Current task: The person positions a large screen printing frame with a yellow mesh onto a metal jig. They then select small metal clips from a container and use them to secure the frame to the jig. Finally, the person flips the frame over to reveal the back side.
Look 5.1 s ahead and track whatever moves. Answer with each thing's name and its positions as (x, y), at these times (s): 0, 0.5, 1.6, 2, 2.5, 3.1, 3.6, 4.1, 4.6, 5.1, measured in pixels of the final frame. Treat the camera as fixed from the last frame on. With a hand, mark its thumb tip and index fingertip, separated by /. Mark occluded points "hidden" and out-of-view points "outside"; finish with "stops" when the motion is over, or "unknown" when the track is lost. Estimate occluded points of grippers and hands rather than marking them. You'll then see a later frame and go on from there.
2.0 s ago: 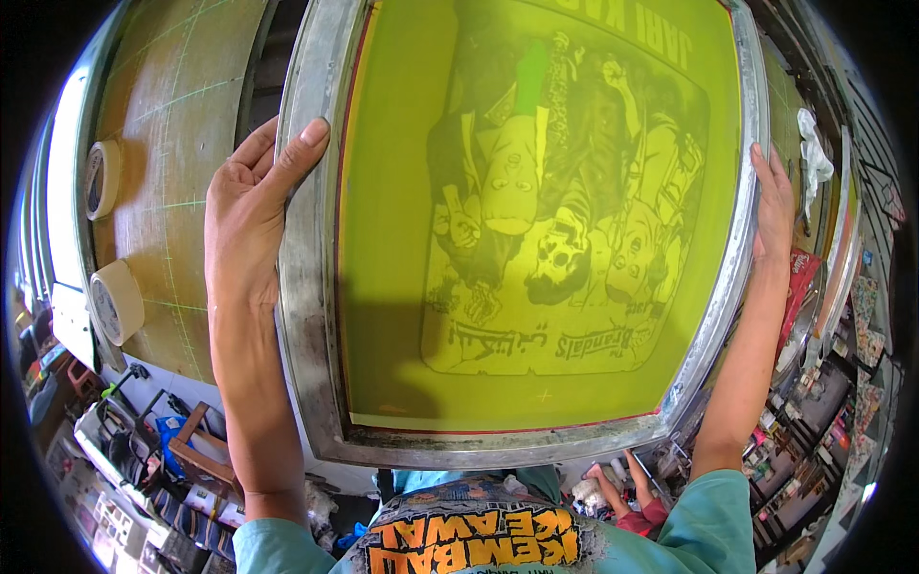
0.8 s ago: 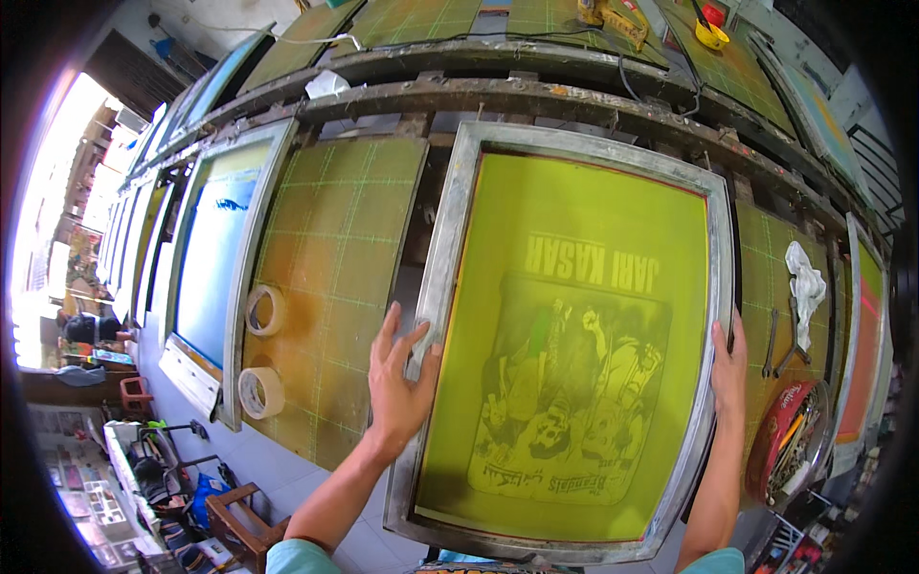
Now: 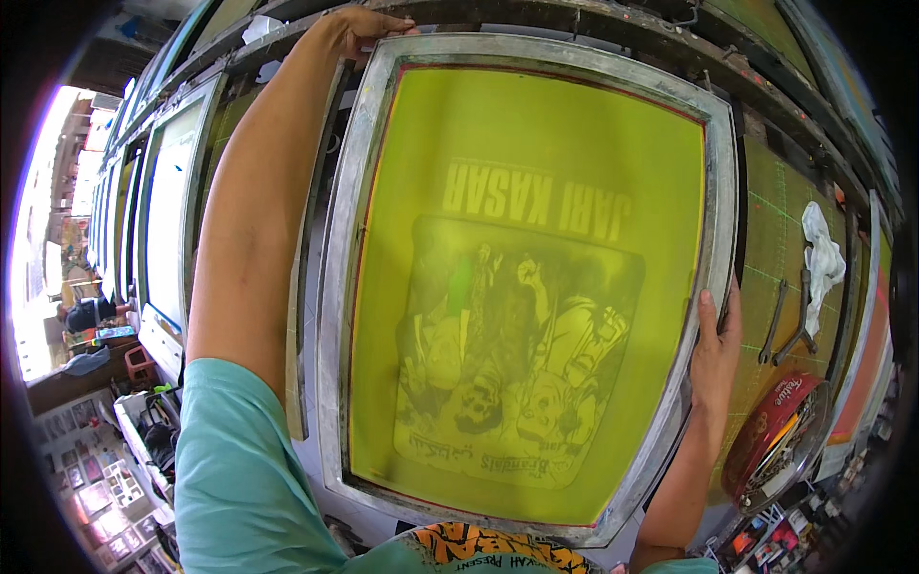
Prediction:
left hand: (419, 22)/(419, 38) (406, 26)/(410, 40) (414, 24)/(414, 40) (420, 21)/(409, 36) (407, 28)/(398, 49) (407, 27)/(399, 47) (402, 30)/(386, 41) (338, 146)/(322, 133) (322, 287)/(330, 273) (313, 284)/(328, 272)
right hand: (709, 290)/(725, 273) (706, 294)/(722, 278) (708, 294)/(723, 276) (710, 296)/(728, 278) (710, 288)/(727, 271) (709, 288)/(725, 272) (709, 289)/(725, 276) (715, 302)/(724, 290) (720, 307)/(723, 302) (720, 307)/(718, 301)

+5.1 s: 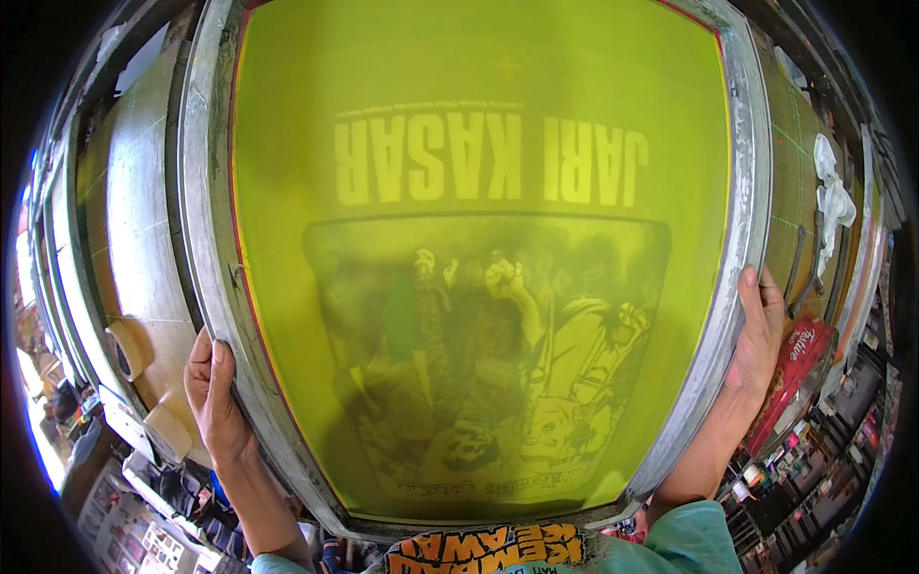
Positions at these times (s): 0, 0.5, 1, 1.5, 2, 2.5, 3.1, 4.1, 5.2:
aluminum screen printing frame with yellow mesh: (488, 261) (487, 263) (488, 262) (488, 260) (488, 260) (487, 261) (495, 301) (489, 303) (495, 286)
left hand: (220, 343)/(234, 315) (219, 343)/(232, 313) (217, 342)/(231, 312) (216, 342)/(232, 315) (215, 341)/(230, 314) (215, 334)/(220, 306) (235, 286)/(247, 271) (231, 287)/(251, 264) (231, 256)/(270, 235)
right hand: (742, 264)/(732, 250) (741, 267)/(734, 254) (740, 265)/(732, 249) (742, 264)/(732, 248) (741, 261)/(733, 245) (740, 256)/(736, 241) (744, 228)/(738, 203) (742, 218)/(729, 199) (756, 202)/(736, 185)

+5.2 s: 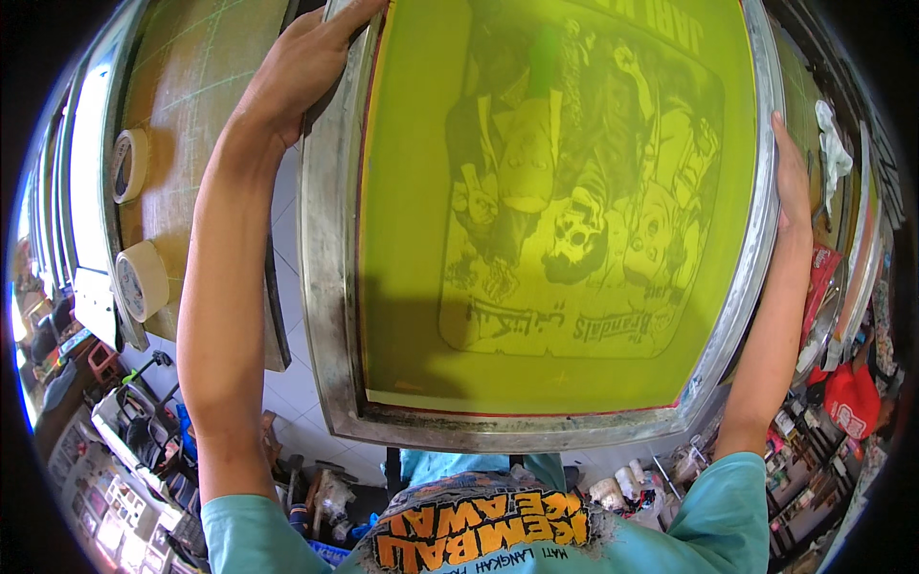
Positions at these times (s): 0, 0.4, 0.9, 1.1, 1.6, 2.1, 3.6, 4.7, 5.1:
aluminum screen printing frame with yellow mesh: (582, 122) (577, 124) (576, 125) (584, 127) (581, 127) (578, 128) (584, 137) (592, 95) (591, 88)
left hand: outside/(395, 14) outside/(376, 21) (355, 11)/(343, 32) outside/(358, 17) outside/(369, 24) outside/(369, 25) outside/(354, 23) outside outside
right hand: (774, 114)/(757, 114) (776, 117)/(765, 114) (773, 120)/(755, 116) (778, 122)/(760, 118) (779, 122)/(765, 117) (776, 115)/(762, 118) (776, 115)/(763, 125) (752, 117)/(743, 119) (771, 125)/(786, 123)

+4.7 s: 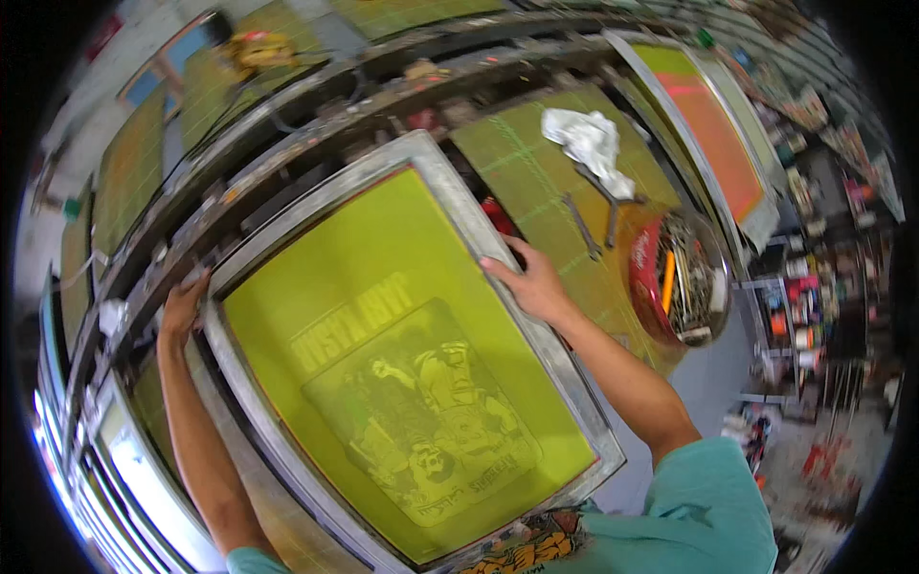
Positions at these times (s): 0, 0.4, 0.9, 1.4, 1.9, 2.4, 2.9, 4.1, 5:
small metal wrench: (580, 227) (580, 227) (573, 215) (448, 91) (419, 89) (431, 79) (425, 83) (435, 94) hidden
left hand: (217, 264)/(206, 265) (202, 268)/(207, 285) (209, 269)/(212, 283) (208, 268)/(210, 280) (211, 265)/(213, 276) (211, 264)/(213, 276) (209, 266)/(209, 278) (210, 261)/(218, 271) (207, 264)/(211, 275)
right hand: (489, 260)/(499, 238) (500, 257)/(519, 220) (584, 225)/(588, 217) (437, 99)/(457, 111) (397, 124)/(419, 114) (400, 93)/(425, 96) (411, 89)/(426, 89) (447, 90)/(458, 100) (414, 130)/(419, 127)

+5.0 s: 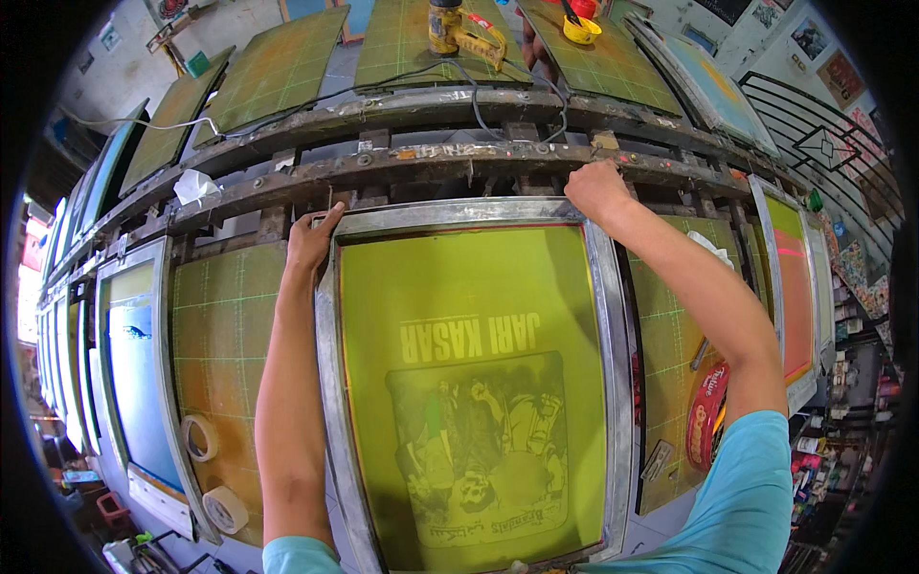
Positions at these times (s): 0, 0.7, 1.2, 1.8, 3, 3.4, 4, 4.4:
small metal wrench: hidden (613, 197) (614, 192) (624, 175) (358, 204) (358, 205) (347, 205) (338, 199)
left hand: (341, 204)/(333, 217) (345, 206)/(337, 220) (346, 205)/(337, 218) (353, 204)/(327, 212) (367, 215)/(338, 213) stops
right hand: (588, 197)/(591, 196) (615, 198)/(613, 194) (613, 199)/(606, 196) (635, 181)/(634, 175) (376, 199)/(377, 195) (377, 199)/(376, 194) (367, 201)/(366, 192) (350, 186)/(351, 176)

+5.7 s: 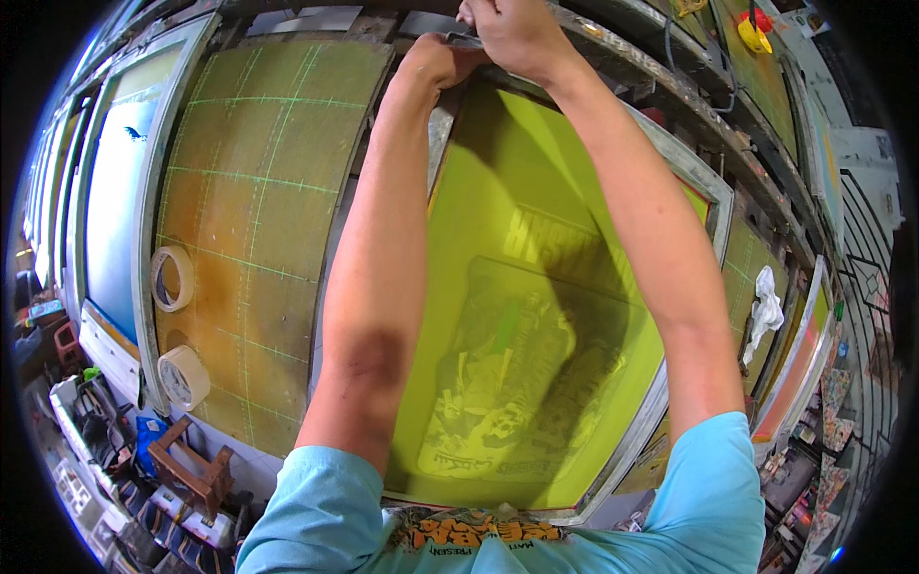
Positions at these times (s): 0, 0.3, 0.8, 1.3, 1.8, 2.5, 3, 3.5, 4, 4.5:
aluminum screen printing frame with yellow mesh: (538, 304) (538, 303) (549, 308) (555, 304) (548, 330) (540, 347) (540, 358) (539, 353) (541, 345) (540, 343)
small metal wrench: (465, 34) (467, 42) (622, 183) (695, 295) (723, 357) stops
left hand: (496, 57)/(452, 53) (491, 57)/(455, 50) (511, 54)/(469, 51) (511, 57)/(444, 44) (386, 324)/(360, 284) (363, 410)/(354, 400) (363, 405)/(355, 401) (360, 403)/(359, 392) (365, 405)/(365, 390) (370, 407)/(345, 375)
right hand: outside outside outside (727, 318)/(730, 309) (669, 384)/(678, 370) (658, 389)/(664, 379) (659, 388)/(667, 375) (657, 385)/(666, 373) (663, 388)/(664, 378) (664, 390)/(664, 381)

